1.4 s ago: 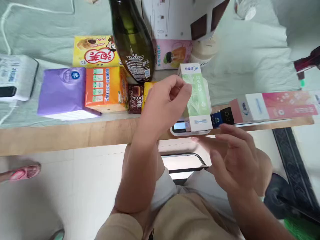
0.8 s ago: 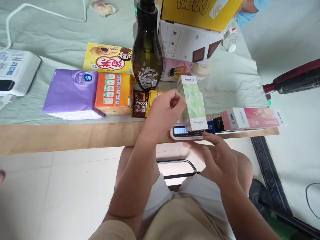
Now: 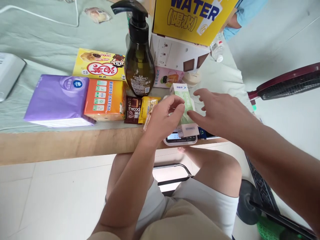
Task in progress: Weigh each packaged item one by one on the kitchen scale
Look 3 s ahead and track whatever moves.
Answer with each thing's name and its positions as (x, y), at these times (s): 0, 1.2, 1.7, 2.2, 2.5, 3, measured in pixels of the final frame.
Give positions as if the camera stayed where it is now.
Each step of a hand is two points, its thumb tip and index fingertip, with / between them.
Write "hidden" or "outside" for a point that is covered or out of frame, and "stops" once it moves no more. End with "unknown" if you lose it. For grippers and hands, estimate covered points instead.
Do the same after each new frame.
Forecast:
green and white toothpaste box: (185, 109) hidden (214, 108) (217, 112) (216, 118) (222, 109)
left hand: (183, 106)/(185, 107) (211, 100)/(209, 92) (209, 99)/(208, 94) (208, 99)/(209, 97) (207, 98)/(208, 96) (179, 90)/(181, 91)

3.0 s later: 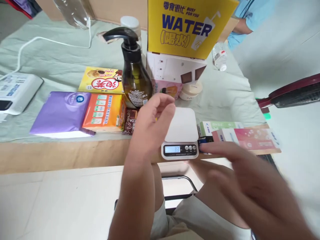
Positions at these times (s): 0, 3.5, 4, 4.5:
clear-wrapped pastry snack: (148, 133) (148, 133) (148, 133) (184, 120)
pink toothpaste box: (247, 139) (259, 130) (248, 132) (248, 132)
dark blue toothpaste box: (206, 140) (247, 146) (224, 141) (224, 141)
right hand: (216, 172)/(208, 147) (288, 135)/(250, 134) unknown

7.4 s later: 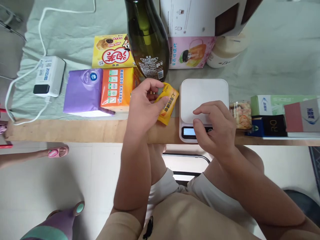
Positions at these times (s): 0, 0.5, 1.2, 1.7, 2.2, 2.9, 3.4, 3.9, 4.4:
yellow soap packet: (167, 103) (208, 96) (216, 106) (216, 106) (216, 106) (239, 108) (255, 104) (253, 108) (250, 109)
left hand: (169, 97)/(165, 90) (205, 86)/(196, 87) (219, 81)/(201, 88) (220, 75)/(199, 92) (202, 75)/(198, 89) (256, 95)/(230, 95) (253, 94)/(251, 88) (249, 94)/(250, 94) (222, 87)/(226, 89)
right hand: (195, 120)/(194, 116) (216, 123)/(214, 116) (234, 125)/(236, 119) (232, 124)/(233, 119) (224, 124)/(225, 116) (232, 127)/(235, 122) (242, 151)/(251, 143) (245, 150)/(248, 142) (231, 138)/(236, 135)

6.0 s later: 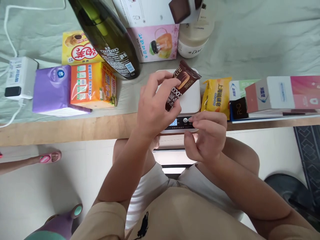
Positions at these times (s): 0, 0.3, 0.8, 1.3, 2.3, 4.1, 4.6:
brown cocoa biscuit packet: (182, 83) (179, 95) (179, 95) (179, 95) (179, 95) (224, 62) (219, 71)
left hand: (172, 101)/(180, 84) (183, 97)/(176, 86) unknown
right hand: (187, 131)/(190, 127) (189, 129)/(192, 126) (188, 127)/(190, 125) (184, 127)/(186, 124) (187, 130)/(182, 131) (160, 150)/(163, 142) (190, 137)/(185, 141)

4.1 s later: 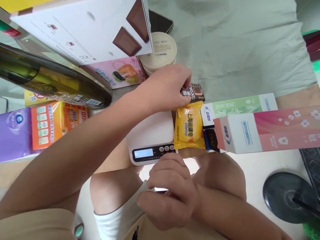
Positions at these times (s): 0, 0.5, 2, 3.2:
brown cocoa biscuit packet: (192, 94) (191, 98) outside hidden
orange soap multipack: (59, 123) (59, 123) hidden (89, 163)
left hand: (184, 99)/(185, 96) (176, 97)/(189, 98) outside (24, 182)/(52, 134)
right hand: (131, 198)/(134, 189) (156, 193)/(145, 205) (61, 151)/(45, 122) (86, 194)/(27, 185)

